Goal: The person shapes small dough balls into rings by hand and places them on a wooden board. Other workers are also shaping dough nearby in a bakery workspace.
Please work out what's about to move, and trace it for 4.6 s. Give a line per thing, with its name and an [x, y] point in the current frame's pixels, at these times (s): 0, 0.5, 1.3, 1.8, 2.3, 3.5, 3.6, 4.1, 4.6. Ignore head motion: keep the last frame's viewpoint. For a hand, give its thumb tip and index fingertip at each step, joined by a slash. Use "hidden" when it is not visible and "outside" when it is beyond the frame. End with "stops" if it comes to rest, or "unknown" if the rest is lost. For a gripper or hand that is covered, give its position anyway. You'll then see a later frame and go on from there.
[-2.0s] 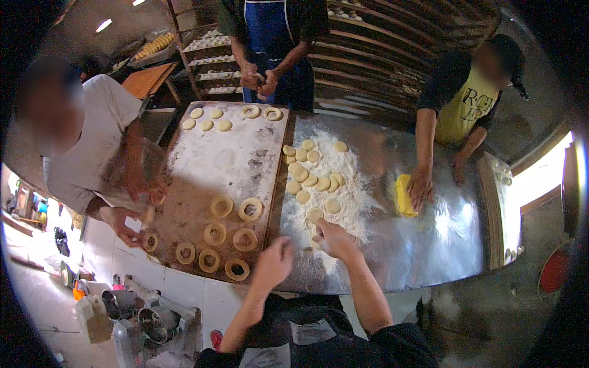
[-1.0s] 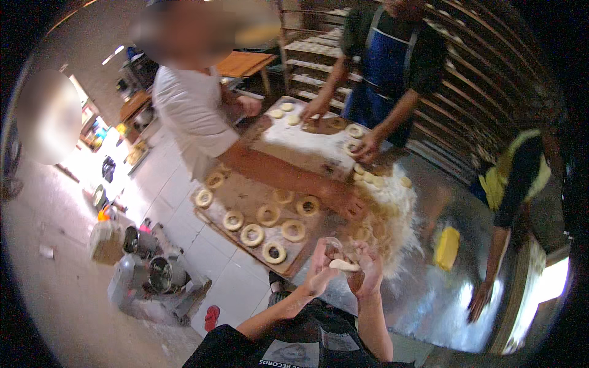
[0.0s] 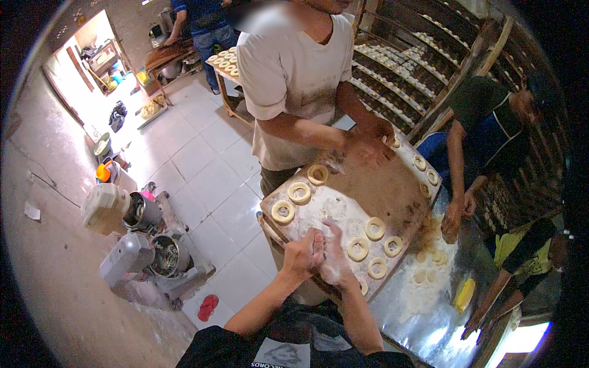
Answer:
small dough piece shaped into a ring: [321, 257] [319, 247] [300, 227] stops
small dough piece shaped into a ring: hidden hidden hidden hidden hidden [441, 296] [444, 302] [440, 298] [424, 262]
left hand: [321, 237]/[318, 237] [313, 210]/[307, 204] [287, 217]/[270, 195] [284, 216]/[269, 190] [293, 226]/[282, 197] [434, 300]/[430, 295] [438, 303]/[436, 297] [432, 295]/[436, 279] [413, 252]/[413, 246]
right hand: [324, 243]/[331, 226] [327, 211]/[334, 197] [298, 216]/[307, 186] [296, 212]/[302, 183] [309, 226]/[318, 202] [426, 298]/[435, 288] [429, 298]/[441, 287] [439, 291]/[437, 277] [432, 256]/[423, 243]

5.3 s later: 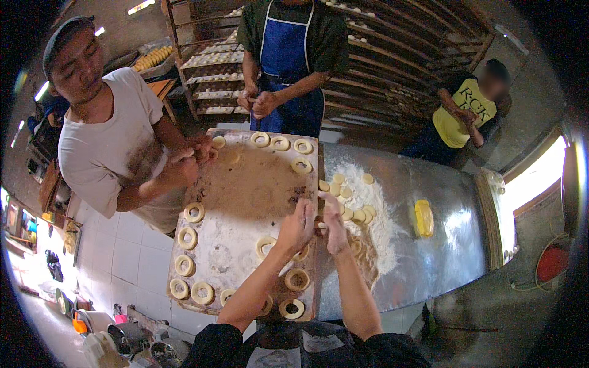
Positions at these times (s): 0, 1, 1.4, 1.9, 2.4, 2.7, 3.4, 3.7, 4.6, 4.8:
small dough piece shaped into a ring: [319, 225] [303, 223] stops
small dough piece shaped into a ring: hidden hidden [362, 254] [388, 257] [380, 257] [358, 247] [323, 198] [303, 197] hidden hidden
left hand: [313, 206]/[309, 200] [313, 240]/[308, 225] [355, 259]/[351, 249] [372, 257]/[373, 242] [368, 247]/[362, 243] [340, 232]/[336, 230] [311, 182]/[309, 182] [307, 176]/[297, 170] [295, 227]/[293, 197] [288, 241]/[284, 212]
right hand: [326, 205]/[320, 195] [361, 250]/[369, 243] [360, 255]/[364, 241] [383, 257]/[375, 236] [387, 244]/[367, 231] [358, 232]/[345, 218] [329, 182]/[322, 176] [311, 179]/[331, 169] [299, 228]/[319, 198] [296, 246]/[318, 216]

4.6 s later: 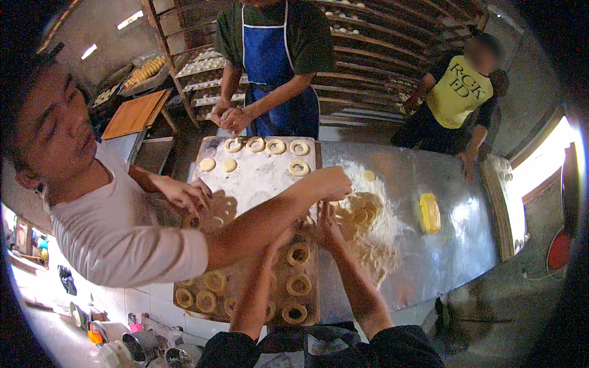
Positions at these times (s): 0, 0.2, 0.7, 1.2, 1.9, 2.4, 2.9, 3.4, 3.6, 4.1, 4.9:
small dough piece shaped into a ring: hidden hidden hidden [340, 214] [390, 247] [374, 266] [313, 259] [273, 240] [252, 255] [234, 270] hidden
left hand: [296, 231]/[291, 201] [290, 245]/[284, 216] [290, 252]/[289, 217] [312, 239]/[302, 217] [369, 249]/[373, 231] [354, 253]/[345, 246] [309, 241]/[299, 230] [277, 230]/[270, 217] [258, 245]/[248, 231] [231, 276]/[221, 260] [212, 275]/[188, 261]
right hand: [301, 231]/[319, 199] [298, 249]/[319, 218] [311, 249]/[323, 223] [342, 215]/[342, 203] [374, 244]/[374, 222] [368, 239]/[353, 223] [328, 233]/[313, 218] [278, 225]/[279, 209] [250, 240]/[249, 230] [244, 269]/[245, 240] [217, 270]/[207, 245]

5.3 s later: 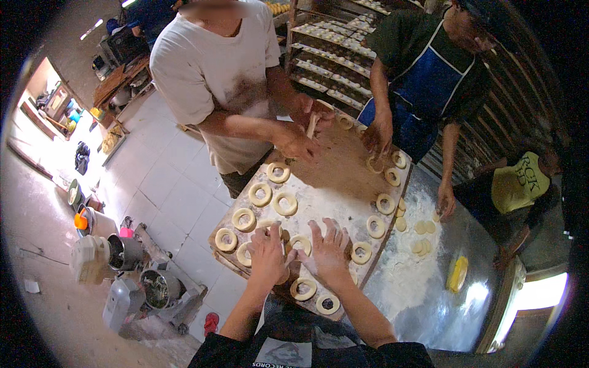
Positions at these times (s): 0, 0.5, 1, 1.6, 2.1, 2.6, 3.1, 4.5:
small dough piece shaped into a ring: hidden hidden hidden [429, 239] [440, 273] [435, 277] [420, 282] [355, 215]
left hand: [289, 251]/[274, 223] [282, 242]/[273, 215] [310, 248]/[308, 229] [408, 268]/[407, 263] [445, 281]/[439, 275] [439, 278]/[448, 268] [425, 274]/[418, 261] [357, 189]/[345, 179]
right hand: [301, 252]/[314, 221] [294, 244]/[309, 215] [412, 267]/[417, 262] [427, 242]/[432, 241] [441, 280]/[451, 266] [445, 275]/[451, 255] [435, 273]/[427, 255] [374, 197]/[390, 189]

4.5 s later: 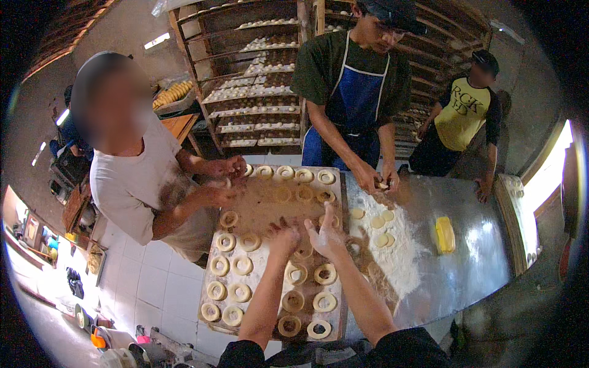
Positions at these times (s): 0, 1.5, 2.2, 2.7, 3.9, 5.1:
small dough piece shaped into a ring: hidden [431, 256] [410, 279] [346, 282] [261, 266] hidden
left hand: [297, 224]/[286, 220] [419, 259]/[415, 255] [393, 268]/[393, 261] [333, 268]/[332, 268] [259, 265]/[244, 250] [403, 269]/[400, 263]
right hand: [311, 224]/[325, 208] [411, 257]/[415, 242] [406, 257]/[395, 248] [352, 262]/[342, 243] [272, 266]/[275, 236] [402, 265]/[409, 244]

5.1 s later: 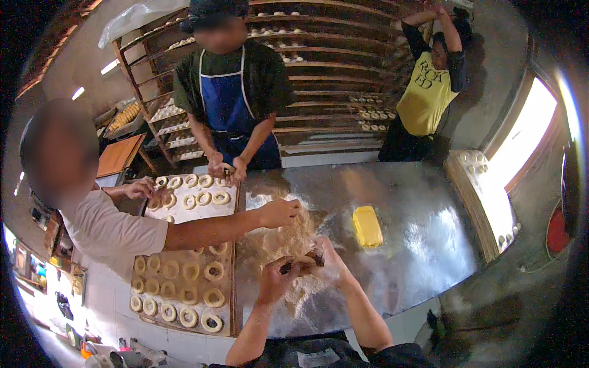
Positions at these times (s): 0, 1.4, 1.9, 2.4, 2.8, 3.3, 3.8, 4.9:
small dough piece shaped into a ring: [305, 263] [219, 256] [178, 239] [180, 244] [178, 243] [178, 243] [178, 243] hidden
left hand: [297, 265]/[295, 259] [216, 245]/[215, 240] [178, 234]/[181, 231] [179, 238]/[171, 225] [179, 245]/[169, 229] [175, 307]/[172, 300] [246, 334]/[244, 328] [280, 353]/[276, 354]
right hand: [305, 261]/[310, 237] [227, 242]/[227, 230] [184, 228]/[184, 221] [190, 233]/[197, 208] [192, 245]/[197, 218] [319, 281]/[321, 278] [352, 310]/[354, 309] [379, 292]/[381, 294]

